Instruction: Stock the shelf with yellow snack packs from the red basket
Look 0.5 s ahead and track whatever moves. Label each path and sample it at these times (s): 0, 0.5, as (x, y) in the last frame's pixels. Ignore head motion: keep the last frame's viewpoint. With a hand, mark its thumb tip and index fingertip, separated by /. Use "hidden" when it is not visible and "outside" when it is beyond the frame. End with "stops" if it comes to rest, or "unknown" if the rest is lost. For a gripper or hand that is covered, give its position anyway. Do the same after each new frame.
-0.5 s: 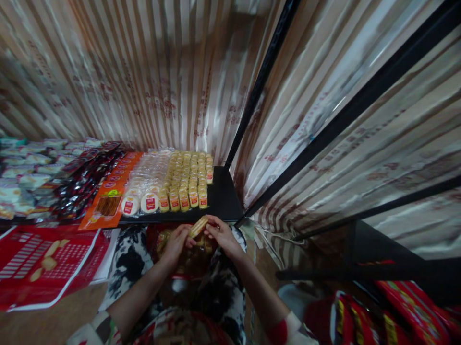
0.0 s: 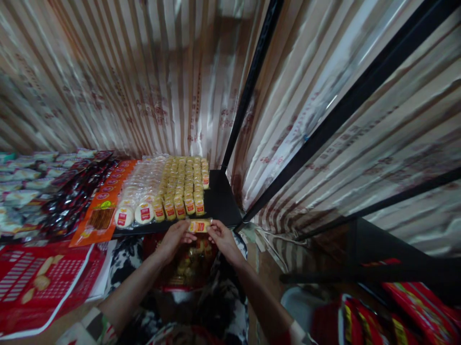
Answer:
yellow snack pack with red label: (200, 226) (209, 215)
left hand: (192, 220)/(193, 226) (210, 211)/(207, 216)
right hand: (207, 227)/(208, 224) (213, 226)/(214, 209)

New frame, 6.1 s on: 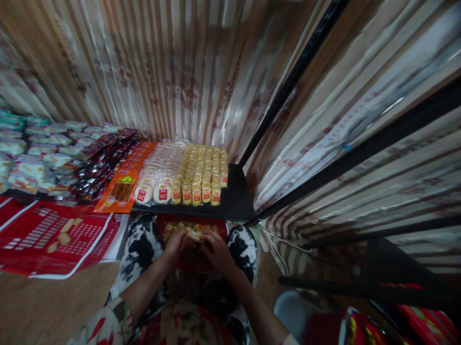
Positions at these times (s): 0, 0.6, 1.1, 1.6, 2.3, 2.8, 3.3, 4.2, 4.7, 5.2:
yellow snack pack with red label: (194, 233) (201, 234) (210, 225) (229, 215) (230, 183) (227, 183) stops
left hand: (189, 228)/(189, 229) (191, 229)/(196, 242) (208, 227)/(203, 224) (225, 220)/(226, 210) (238, 201)/(233, 190) unknown
right hand: (205, 247)/(199, 240) (211, 235)/(207, 229) (219, 233)/(217, 227) (229, 221)/(230, 211) (230, 189)/(231, 182) unknown

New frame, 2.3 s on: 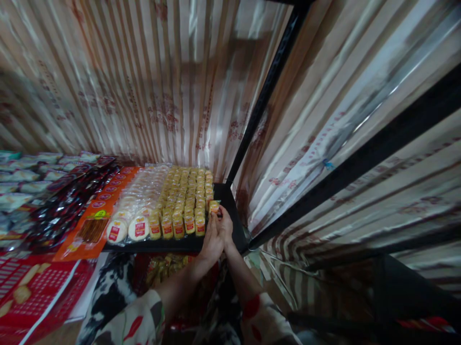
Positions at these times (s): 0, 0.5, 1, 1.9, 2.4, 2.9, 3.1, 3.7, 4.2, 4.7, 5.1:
yellow snack pack with red label: hidden hidden hidden hidden hidden (170, 274) (173, 276) (184, 272) (192, 268) (211, 249) (218, 225)

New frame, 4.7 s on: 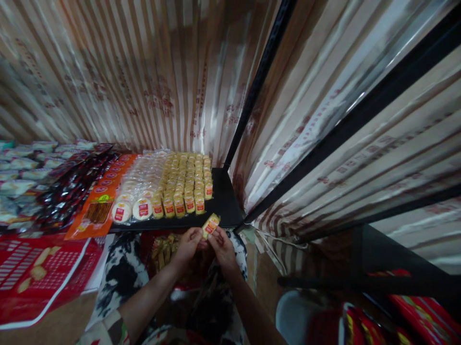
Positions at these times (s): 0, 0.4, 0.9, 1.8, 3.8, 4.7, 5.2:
yellow snack pack with red label: (211, 225) (217, 205) (208, 197) stops
yellow snack pack with red label: hidden hidden hidden hidden (173, 249) (195, 241) (215, 215)
left hand: (205, 229)/(204, 232) (214, 222)/(213, 217) (219, 213)/(216, 204) (219, 217)/(215, 206) unknown
right hand: (209, 234)/(209, 227) (219, 211)/(220, 203) (213, 202)/(212, 194) (211, 201)/(212, 194) (179, 249)/(180, 247) (198, 248)/(198, 235) (216, 219)/(218, 211)

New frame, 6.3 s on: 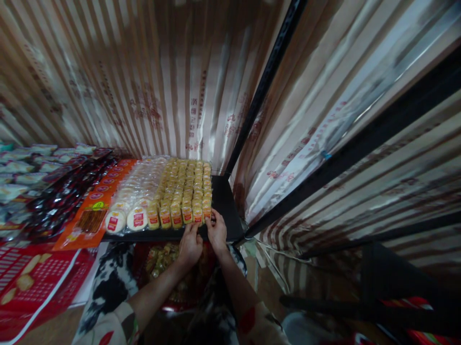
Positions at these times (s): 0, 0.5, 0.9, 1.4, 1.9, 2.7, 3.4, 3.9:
yellow snack pack with red label: hidden hidden hidden hidden hidden (180, 263) (194, 262) (206, 245)
left hand: (198, 238)/(201, 222) (192, 243)/(200, 233) unknown
right hand: (208, 218)/(210, 209) (210, 222)/(213, 213) (180, 262)/(175, 260) (165, 299)/(162, 289) (163, 294)/(165, 281) (189, 249)/(189, 255) (204, 241)/(198, 255) (212, 242)/(210, 234)

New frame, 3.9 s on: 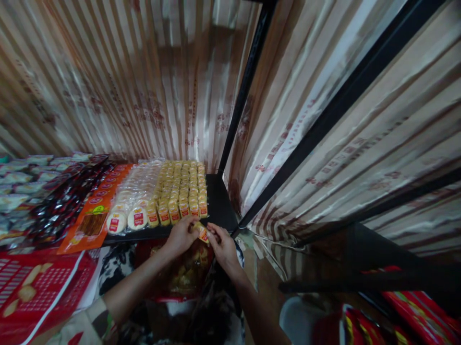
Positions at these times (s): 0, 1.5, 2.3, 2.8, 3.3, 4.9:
yellow snack pack with red label: (202, 232) (212, 168) (208, 170) stops
left hand: (196, 229)/(200, 220) (211, 178)/(210, 173) (209, 179)/(210, 172) (210, 178)/(212, 171) (214, 209)/(222, 202) (157, 252)/(159, 253)
right hand: (209, 232)/(206, 225) (213, 172)/(215, 169) (209, 172)/(210, 171) (211, 173)/(211, 169) unknown

